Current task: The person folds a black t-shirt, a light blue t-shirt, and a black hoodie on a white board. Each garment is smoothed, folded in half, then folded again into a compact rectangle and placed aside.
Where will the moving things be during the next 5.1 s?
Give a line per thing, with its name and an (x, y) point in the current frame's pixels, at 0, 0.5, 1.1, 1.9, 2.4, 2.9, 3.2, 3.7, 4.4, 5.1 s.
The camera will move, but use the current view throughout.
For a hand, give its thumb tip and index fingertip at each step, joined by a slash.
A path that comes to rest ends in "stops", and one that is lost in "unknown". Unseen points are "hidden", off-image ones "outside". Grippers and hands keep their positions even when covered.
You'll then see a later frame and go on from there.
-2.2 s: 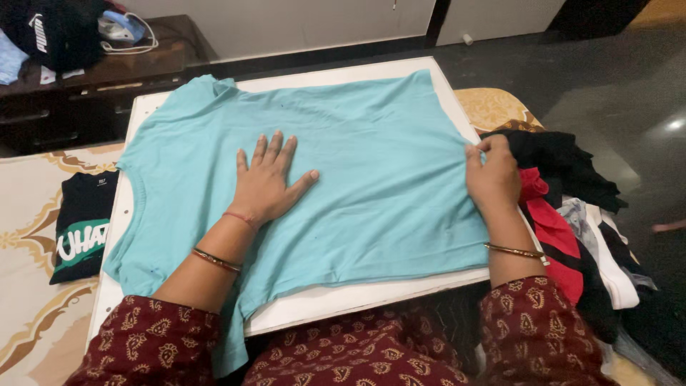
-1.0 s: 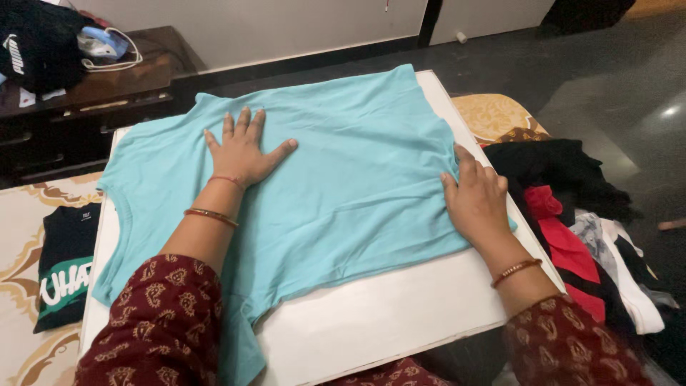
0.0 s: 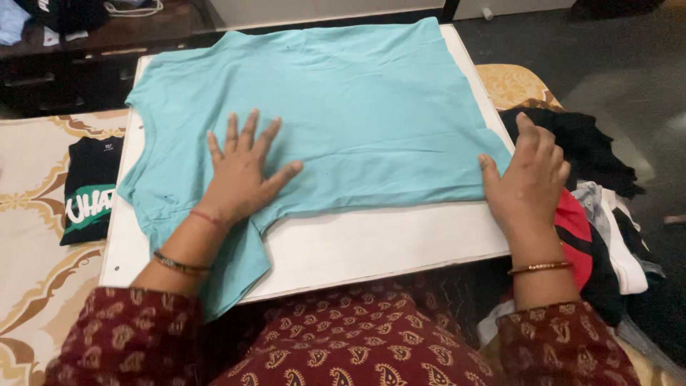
light blue t-shirt: (305, 123) (305, 132) (310, 153) (312, 149) (313, 136) (319, 144) (322, 156) (306, 150) stops
left hand: (305, 170)/(281, 124) (259, 255)/(259, 236) (162, 188)/(138, 193) (146, 119)/(121, 121) (138, 88)/(131, 96) (184, 70)/(164, 57) (230, 128)/(190, 92) (216, 204)/(169, 164) (285, 219)/(260, 171) (311, 204)/(274, 141)
right hand: (477, 158)/(517, 119) (385, 176)/(417, 128) (243, 237)/(245, 177) (245, 222)/(251, 165) (238, 175)/(249, 126) (236, 177)/(246, 125) (241, 188)/(250, 135) (301, 236)/(319, 174) (329, 197)/(339, 160) (325, 167)/(340, 123)

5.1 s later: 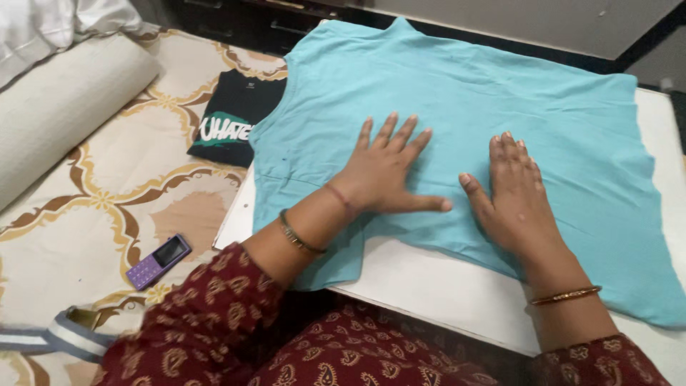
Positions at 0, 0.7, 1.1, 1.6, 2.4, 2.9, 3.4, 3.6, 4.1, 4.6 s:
light blue t-shirt: (450, 150) (451, 146) (453, 149) (450, 146) (443, 154) (445, 155) (448, 154) (452, 147) (449, 155) (458, 168)
left hand: (438, 212)/(420, 132) (441, 159)/(418, 105) (441, 161)/(418, 104) (446, 157)/(423, 100) (436, 145)/(411, 98) (436, 145)/(412, 97) (438, 144)/(415, 96) (436, 170)/(423, 117) (336, 252)/(359, 204) (318, 194)/(326, 193)
right hand: (466, 180)/(499, 140) (495, 149)/(541, 113) (469, 152)/(504, 120) (444, 165)/(475, 121) (424, 174)/(450, 135) (423, 173)/(450, 136) (423, 177)/(449, 135) (435, 235)/(450, 176) (596, 275)/(566, 241) (649, 289)/(632, 272)

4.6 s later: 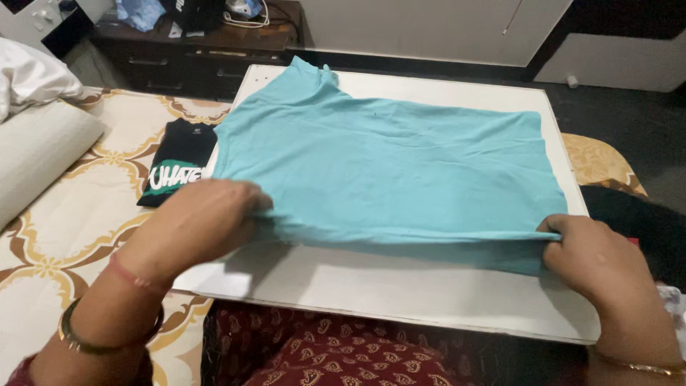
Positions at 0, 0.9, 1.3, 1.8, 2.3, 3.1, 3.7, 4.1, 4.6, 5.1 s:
left hand: (251, 220)/(261, 217) (317, 184)/(306, 167) (373, 202)/(377, 169) (373, 203)/(377, 171) (378, 216)/(374, 173) (343, 213)/(336, 163) (242, 157)/(271, 158) (230, 144)/(276, 171) (250, 163)/(222, 142) (302, 173)/(281, 138)
right hand: (563, 258)/(551, 246) (391, 216)/(394, 200) (359, 233)/(364, 195) (359, 232)/(364, 194) (423, 220)/(426, 211) (341, 230)/(350, 175) (321, 161)/(329, 151) (306, 174)/(301, 164) (326, 207)/(315, 184) (317, 210)/(307, 181)

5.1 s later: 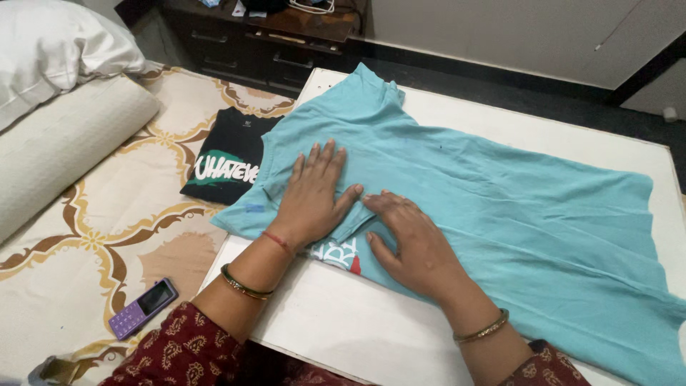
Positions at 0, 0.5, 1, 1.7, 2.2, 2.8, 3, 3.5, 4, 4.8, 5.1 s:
light blue t-shirt: (445, 209) (449, 213) (433, 213) (433, 221) (423, 212) (425, 204) (427, 205) (428, 207) (427, 203) (435, 228) (432, 232)
left hand: (360, 188)/(344, 146) (362, 196)/(343, 151) (418, 194)/(404, 138) (502, 201)/(493, 143) (367, 88)/(342, 59) (370, 78)/(344, 44) (370, 78)/(344, 44) (371, 79)/(345, 46) (374, 79)/(350, 45) (292, 174)/(314, 141) (279, 179)/(292, 165)
right hand: (372, 235)/(367, 201) (371, 236)/(367, 197) (454, 221)/(470, 188) (546, 183)/(568, 159) (572, 174)/(585, 154) (581, 160)/(594, 139) (581, 159)/(593, 140) (583, 159)/(595, 140) (595, 163)/(594, 143) (612, 261)/(619, 243) (647, 267)/(641, 255)

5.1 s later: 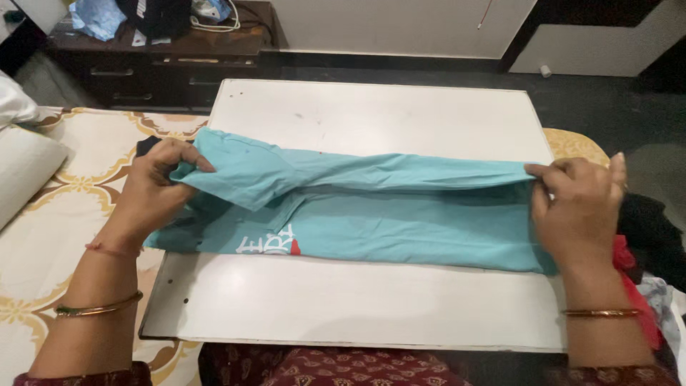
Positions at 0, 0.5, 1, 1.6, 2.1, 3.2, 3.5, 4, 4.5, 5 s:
light blue t-shirt: (359, 206) (360, 218) (365, 213) (351, 209) (348, 211) (352, 211) (358, 216) (365, 219) (369, 221) (377, 227)
left hand: (205, 193)/(213, 176) (290, 176)/(296, 156) (252, 159)/(212, 130) (335, 157)/(344, 145) (340, 166)/(350, 143) (354, 177)/(352, 142) (386, 169)/(392, 142) (392, 171)/(393, 144) (405, 175)/(400, 141) (429, 180)/(420, 143)
right hand: (533, 190)/(527, 182) (435, 193)/(438, 168) (514, 183)/(556, 170) (379, 195)/(377, 178) (371, 203)/(371, 194) (385, 217)/(386, 199) (432, 210)/(434, 200) (424, 207)/(423, 202) (459, 215)/(454, 198) (473, 210)/(473, 206)

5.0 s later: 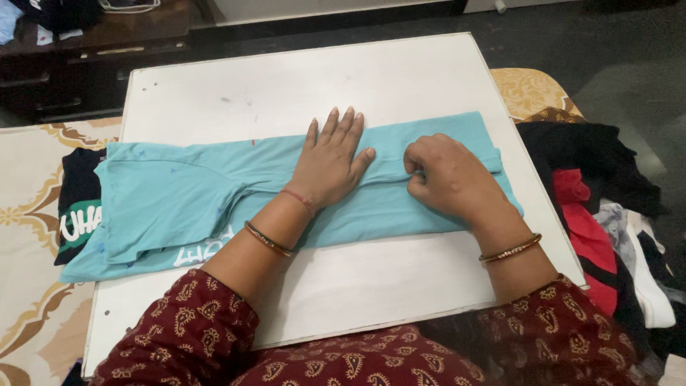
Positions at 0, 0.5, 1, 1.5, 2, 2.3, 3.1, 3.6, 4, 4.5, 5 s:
light blue t-shirt: (327, 211) (291, 183) (282, 183) (285, 189) (305, 203) (303, 206) (307, 198) (302, 211) (230, 215) (210, 218) (216, 206)
left hand: (372, 152)/(358, 114) (381, 164)/(354, 113) (379, 175)/(355, 112) (389, 189)/(351, 114) (212, 177)/(189, 146) (190, 171)/(148, 139) (303, 174)/(275, 132) (311, 172)/(317, 143) (156, 173)/(202, 163) (112, 204)/(25, 163) (146, 163)/(112, 147)
right hand: (417, 177)/(417, 172) (436, 166)/(436, 160) (370, 160)/(375, 131) (399, 139)/(431, 102) (316, 185)/(330, 141) (314, 187)/(328, 144) (457, 155)/(494, 136) (433, 118)/(441, 104) (249, 158)/(238, 128) (285, 173)/(286, 137) (257, 226)/(279, 156)

